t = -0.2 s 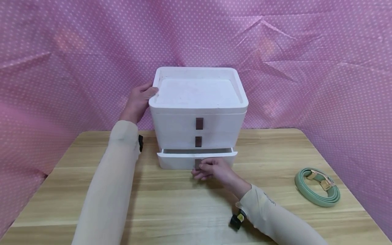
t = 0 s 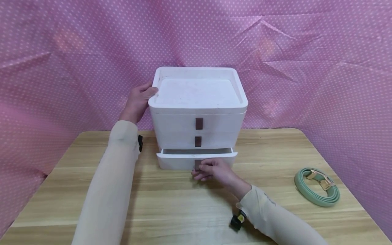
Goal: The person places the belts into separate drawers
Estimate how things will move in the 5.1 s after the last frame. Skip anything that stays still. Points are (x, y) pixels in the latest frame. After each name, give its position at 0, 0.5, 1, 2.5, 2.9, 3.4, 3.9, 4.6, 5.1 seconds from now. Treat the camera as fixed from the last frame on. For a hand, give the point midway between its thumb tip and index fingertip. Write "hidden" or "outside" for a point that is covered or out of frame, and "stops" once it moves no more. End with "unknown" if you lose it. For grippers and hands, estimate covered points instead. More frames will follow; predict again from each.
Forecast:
white plastic drawer with brown pull tab: (197, 158) (196, 159) (197, 160) (197, 163) (196, 165) (197, 165) stops
right hand: (195, 169) (194, 170) (195, 173) (195, 179) (195, 181) (194, 182) (195, 182) (195, 183) (196, 186)

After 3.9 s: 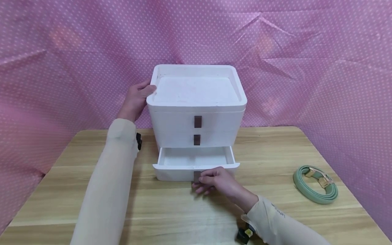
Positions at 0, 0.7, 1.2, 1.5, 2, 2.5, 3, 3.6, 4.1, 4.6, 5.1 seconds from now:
right hand: (194, 180) (194, 181) (195, 184) (195, 185) (195, 187) (195, 189) (195, 191) (194, 194) (194, 197) (194, 197) (200, 204)

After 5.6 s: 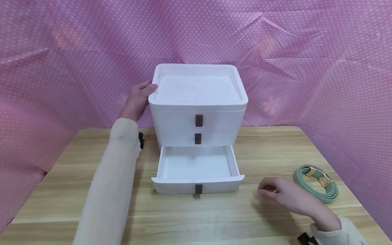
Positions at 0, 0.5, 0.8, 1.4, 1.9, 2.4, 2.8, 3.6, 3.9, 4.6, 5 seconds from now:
coiled green belt with gold buckle: (316, 183) (316, 183) (312, 180) (310, 178) (303, 165) (284, 157) (268, 152) (234, 156) (221, 158) (211, 161) (209, 161)
right hand: (254, 192) (305, 185) (300, 190) (300, 183) (299, 174) (283, 163) (265, 159) (231, 163) (218, 165) (207, 165) (205, 166)

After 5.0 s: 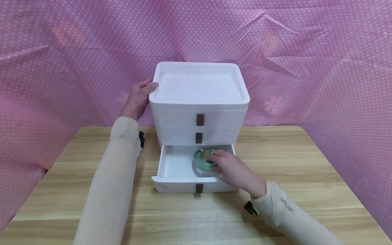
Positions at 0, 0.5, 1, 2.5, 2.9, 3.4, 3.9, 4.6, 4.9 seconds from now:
right hand: (206, 165) (204, 170) (204, 169) (200, 201) (200, 197) (198, 201) (199, 195) (195, 198) (196, 198)

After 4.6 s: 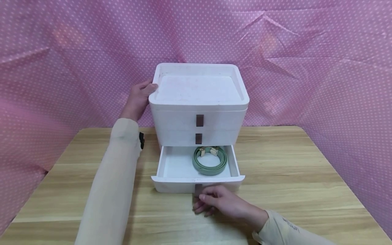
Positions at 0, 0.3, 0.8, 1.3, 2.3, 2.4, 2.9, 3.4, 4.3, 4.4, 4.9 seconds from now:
right hand: (195, 200) (196, 199) (197, 195) (197, 193) (196, 191) (196, 192) (195, 190) (196, 189) (195, 187) stops

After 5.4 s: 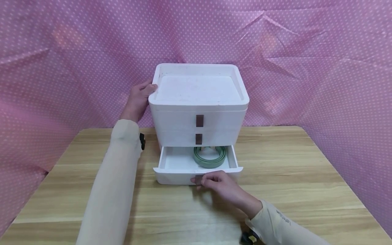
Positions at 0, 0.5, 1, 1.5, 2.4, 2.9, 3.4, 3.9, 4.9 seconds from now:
right hand: (197, 185) (198, 184) (196, 182) (197, 183) (197, 181) (198, 180) (198, 179) stops

